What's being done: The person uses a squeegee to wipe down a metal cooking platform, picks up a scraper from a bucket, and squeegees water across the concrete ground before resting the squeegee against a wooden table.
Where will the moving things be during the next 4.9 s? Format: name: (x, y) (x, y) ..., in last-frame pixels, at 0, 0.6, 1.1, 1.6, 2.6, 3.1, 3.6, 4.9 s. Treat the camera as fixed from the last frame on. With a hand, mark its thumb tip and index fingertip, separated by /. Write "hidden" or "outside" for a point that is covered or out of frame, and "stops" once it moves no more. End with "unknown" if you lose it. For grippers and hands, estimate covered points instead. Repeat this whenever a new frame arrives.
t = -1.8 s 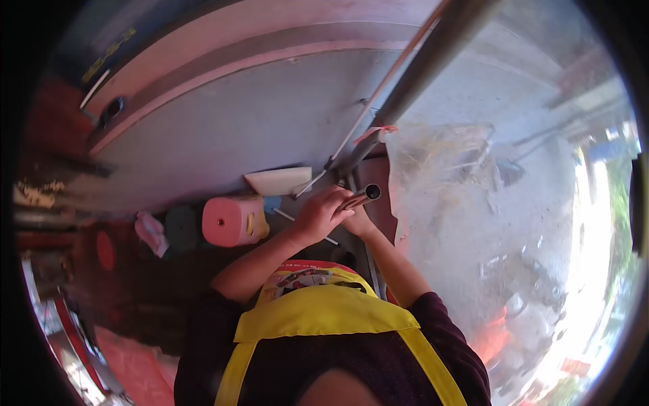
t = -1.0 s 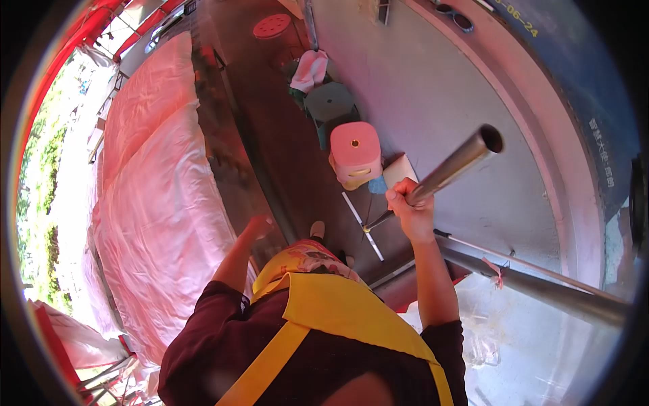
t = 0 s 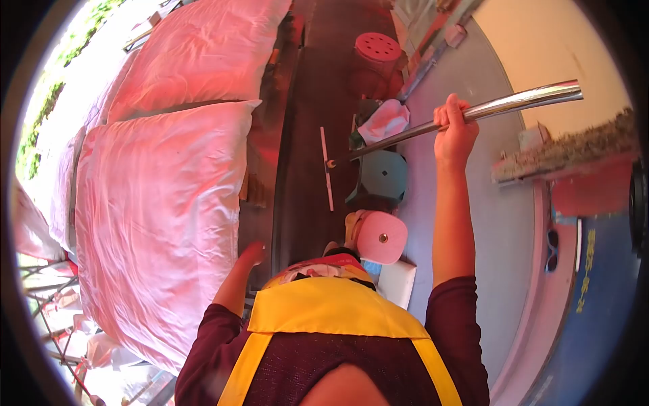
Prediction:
long-handled metal squeegee: (421, 130) outside outside outside outside outside outside outside
left hand: (266, 254)/(263, 252) (279, 136)/(277, 137) (298, 46)/(297, 48) (310, 2)/(309, 4) outside outside outside outside
right hand: (453, 98)/(452, 113) outside outside outside outside outside outside outside

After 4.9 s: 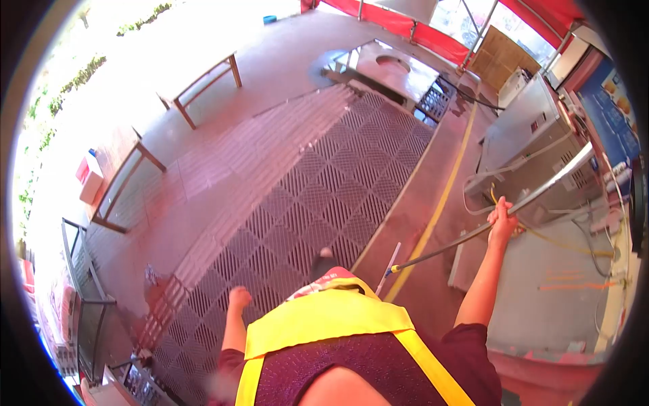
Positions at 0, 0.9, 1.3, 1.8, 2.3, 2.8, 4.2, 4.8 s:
long-handled metal squeegee: (472, 234) (455, 114) (476, 89) (473, 65) (461, 51) (466, 52) (435, 26) (432, 29)
left hand: (247, 293)/(246, 288) (361, 80)/(361, 82) (373, 77)/(372, 79) (441, 40)/(441, 38) (466, 33)/(464, 33) (468, 38)/(467, 38) (442, 13)/(441, 14) (452, 31)/(444, 31)
right hand: (504, 200)/(501, 209) (454, 110)/(455, 111) (484, 85)/(484, 87) (472, 61)/(473, 63) (461, 69)/(454, 67) (464, 64)/(463, 64) (433, 24)/(433, 24) (427, 34)/(427, 36)

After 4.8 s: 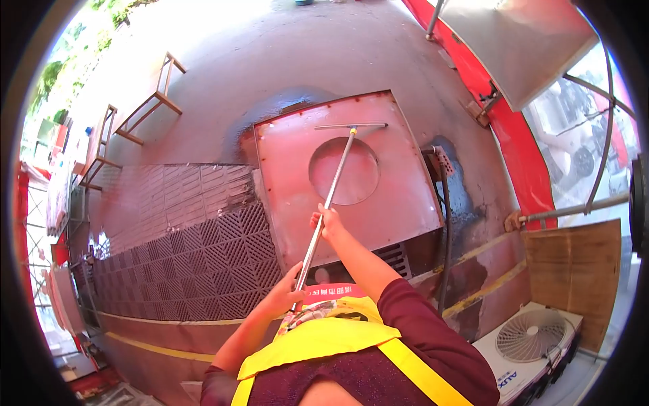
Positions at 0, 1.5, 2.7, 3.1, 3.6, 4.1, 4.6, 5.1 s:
long-handled metal squeegee: (328, 206) (354, 190) (347, 160) (348, 191) (343, 185) (339, 159) (342, 183) (348, 202)
left hand: (307, 295)/(302, 263) (370, 296)/(357, 281) (365, 217)/(353, 203) (377, 294)/(362, 279) (369, 272)/(355, 257) (358, 225)/(346, 211) (370, 282)/(357, 266) (374, 303)/(361, 285)
right hand: (320, 201)/(321, 206) (348, 240)/(354, 240) (341, 180)/(346, 182) (350, 246)/(356, 242) (344, 229)/(348, 224) (337, 179)/(342, 183) (344, 230)/(350, 229) (350, 251)/(356, 249)

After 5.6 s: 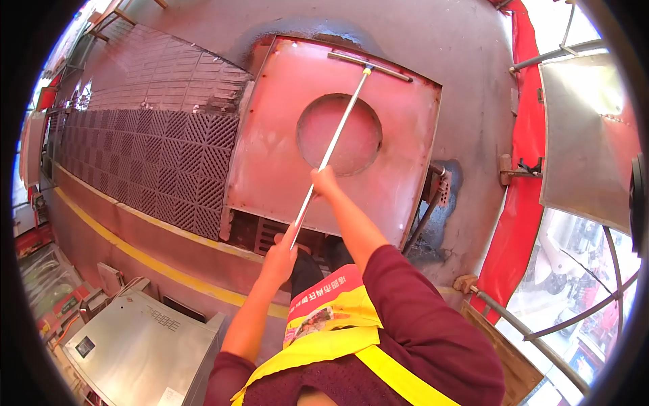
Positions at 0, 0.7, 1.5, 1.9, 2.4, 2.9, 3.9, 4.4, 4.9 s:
long-handled metal squeegee: (331, 150) (286, 224) (369, 218) (256, 228) (265, 194) (315, 166) (333, 141) (337, 139) (320, 190)
left hand: (294, 253)/(293, 227) (64, 317)/(65, 311) (241, 371)/(237, 355) unknown
right hand: (313, 171)/(318, 177) (260, 219)/(252, 225) (367, 177)/(366, 183) (247, 184)/(245, 192) (252, 152)/(256, 157) (298, 147)/(298, 154) (318, 156)/(319, 163) (321, 153)/(325, 159) (298, 230)/(303, 232)

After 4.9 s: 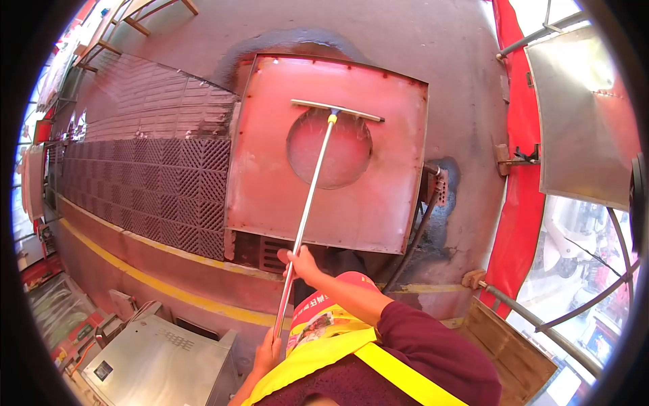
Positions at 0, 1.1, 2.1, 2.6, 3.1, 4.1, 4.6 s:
long-handled metal squeegee: (306, 211) (324, 168) (331, 254) (312, 262) (283, 255) (283, 216) (301, 158)
left hand: (279, 341)/(275, 328) (299, 264)/(294, 250) (227, 340)/(211, 330) (161, 399)/(163, 389) outside/(152, 393) (264, 326)/(263, 312) (267, 252)/(268, 237)
right hand: (289, 251)/(295, 253) (316, 174)/(320, 184) (356, 210)/(350, 215) (329, 204)/(326, 212) (290, 206)/(285, 212) (275, 213)/(278, 221) (294, 150)/(294, 161)

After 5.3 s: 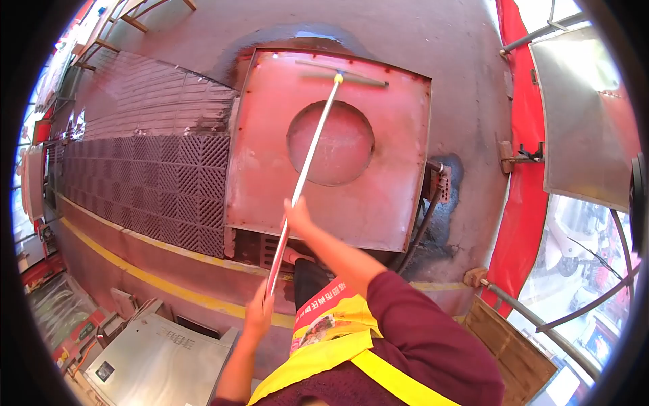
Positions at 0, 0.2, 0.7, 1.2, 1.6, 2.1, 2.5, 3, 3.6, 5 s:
long-handled metal squeegee: (303, 175) (308, 149) (298, 179) (294, 220) (327, 163) (310, 200) (286, 228) (147, 298) (194, 255) (164, 279)
left hand: (272, 295)/(267, 279) (282, 247)/(280, 234) (271, 295)/(267, 279) (260, 340)/(255, 325) (297, 259)/(294, 245) (267, 309)/(262, 293) (220, 343)/(216, 329) unknown
right hand: (285, 199)/(292, 202) (297, 161)/(298, 169) (281, 197)/(289, 200) (273, 254)/(281, 257) (319, 171)/(319, 182) (291, 220)/(296, 225) (279, 222)/(281, 225) (157, 255)/(159, 258) (216, 195)/(213, 198) (184, 213)/(183, 218)

